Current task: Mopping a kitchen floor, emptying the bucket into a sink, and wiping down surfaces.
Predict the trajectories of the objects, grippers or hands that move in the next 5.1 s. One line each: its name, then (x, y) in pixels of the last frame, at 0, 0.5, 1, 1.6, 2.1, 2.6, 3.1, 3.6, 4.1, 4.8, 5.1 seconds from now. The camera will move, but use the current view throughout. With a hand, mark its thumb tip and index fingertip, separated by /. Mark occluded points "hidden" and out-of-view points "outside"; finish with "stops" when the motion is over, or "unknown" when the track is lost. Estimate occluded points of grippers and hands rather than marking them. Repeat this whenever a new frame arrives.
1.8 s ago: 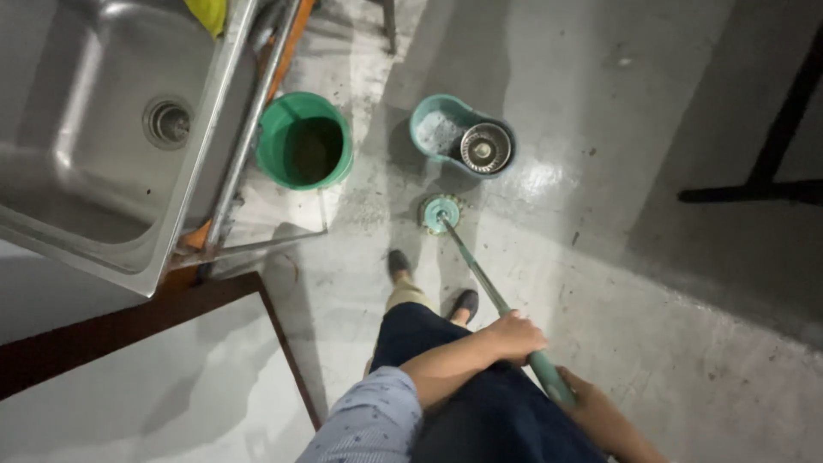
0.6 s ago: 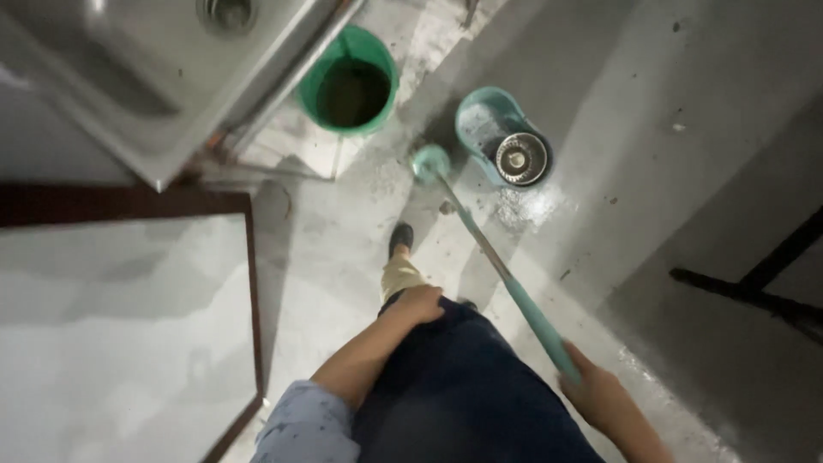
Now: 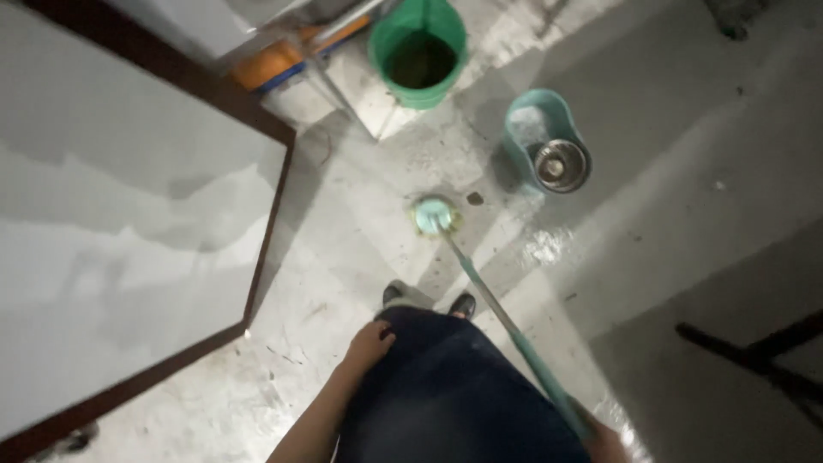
teal spin mop: (495, 306) (427, 224) (434, 304) (317, 178) (397, 294) (477, 409) (326, 272) (303, 403) (264, 437) (423, 398) (352, 356)
left hand: (394, 338)/(388, 325) (347, 372)/(343, 362) (321, 383)/(318, 374) (324, 438)/(319, 429) (367, 456)/(364, 448) outside outside outside outside outside outside
right hand: (576, 422)/(570, 398) (486, 324)/(488, 287) (514, 411)/(512, 380) (371, 239)/(369, 210) unknown

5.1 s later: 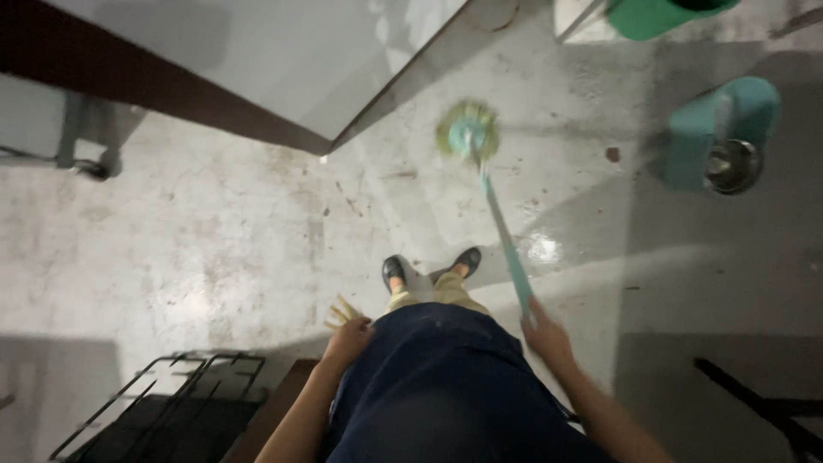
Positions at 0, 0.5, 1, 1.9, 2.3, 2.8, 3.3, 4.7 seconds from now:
teal spin mop: (498, 219) (472, 219) (432, 238) (316, 256) (313, 239) (520, 276) (545, 160) (571, 175)
left hand: (369, 327)/(366, 322) (326, 349)/(323, 339) (319, 338)/(317, 330) (324, 377)/(321, 370) (311, 359)/(308, 352) (359, 297)/(355, 286) (419, 243)/(415, 231) (447, 60)/(439, 62)
right hand: (524, 320)/(535, 294) (509, 340)/(517, 304) (472, 335)/(480, 307) (410, 306)/(383, 276) (401, 292)/(391, 268) (559, 392)/(569, 366) (542, 244)/(554, 234) (528, 269)/(546, 260)

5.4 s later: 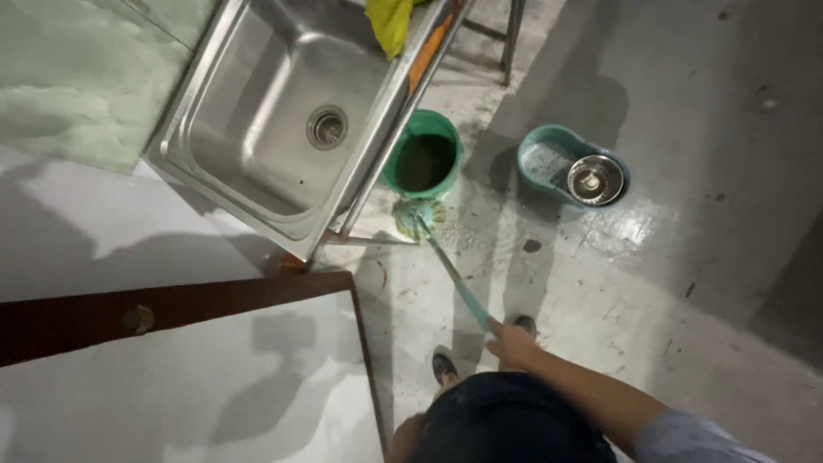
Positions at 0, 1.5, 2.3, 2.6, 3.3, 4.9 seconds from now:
teal spin mop: (449, 266) (511, 165) (500, 67) (503, 80) (576, 108) (511, 40)
left hand: (431, 421)/(429, 413) (394, 130)/(391, 113) (400, 100)/(382, 100) (401, 94)/(380, 97) (404, 98)/(383, 100) (395, 109)/(374, 112)
right hand: (494, 345)/(496, 319) (558, 250)/(563, 218) (546, 112)/(543, 93) (567, 121)/(569, 104) (696, 130)/(681, 116) (561, 88)/(556, 76)

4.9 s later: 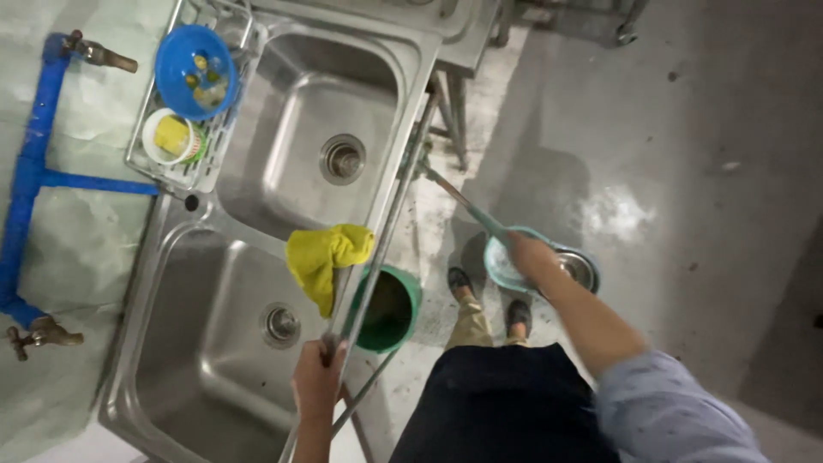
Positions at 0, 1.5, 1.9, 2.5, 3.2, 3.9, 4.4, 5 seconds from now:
teal spin mop: (460, 199) (504, 95) (617, 208) outside (638, 452) outside outside outside
right hand: (518, 252)/(511, 232) (540, 144)/(543, 141) (717, 317)/(725, 300) outside outside outside outside outside

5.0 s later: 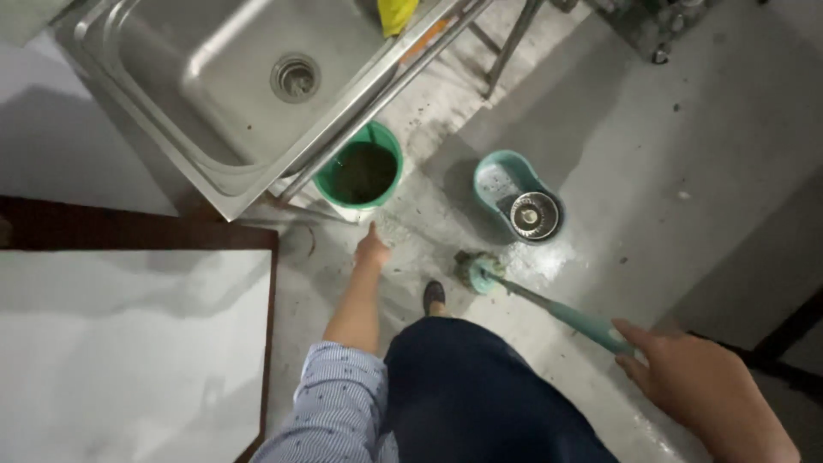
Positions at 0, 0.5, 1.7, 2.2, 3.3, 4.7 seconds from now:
teal spin mop: (538, 301) (525, 266) (356, 437) (446, 453) outside outside
left hand: (383, 251)/(369, 219) (505, 268)/(492, 250) (341, 460)/outside outside outside outside
right hand: (627, 366)/(627, 331) (600, 276)/(580, 247) (395, 132)/(375, 128) (271, 187)/(237, 186) (265, 180)/(229, 178) (260, 179)/(232, 174)

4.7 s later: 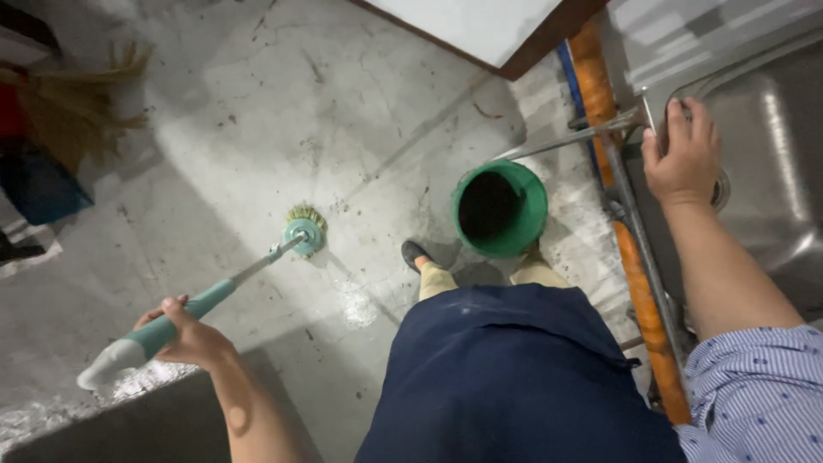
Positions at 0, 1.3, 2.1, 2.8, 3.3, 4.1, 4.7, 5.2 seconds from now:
teal spin mop: (231, 283) (267, 310) (267, 316) (266, 313) (261, 301) (259, 270) (271, 280) (270, 286)
left hand: (168, 304)/(157, 314) (245, 338)/(236, 343) (256, 335)/(249, 339) (253, 328)/(246, 332) (246, 312)/(240, 315) (249, 275)/(240, 280) (264, 287)/(257, 291) (253, 286)/(247, 291)
right hand: (650, 138)/(674, 112) (652, 136)/(670, 110) (652, 132)/(672, 108) (648, 127)/(668, 106) (642, 126)/(667, 104) (639, 84)/(655, 59) (488, 73)/(482, 53) (474, 107)/(471, 98)

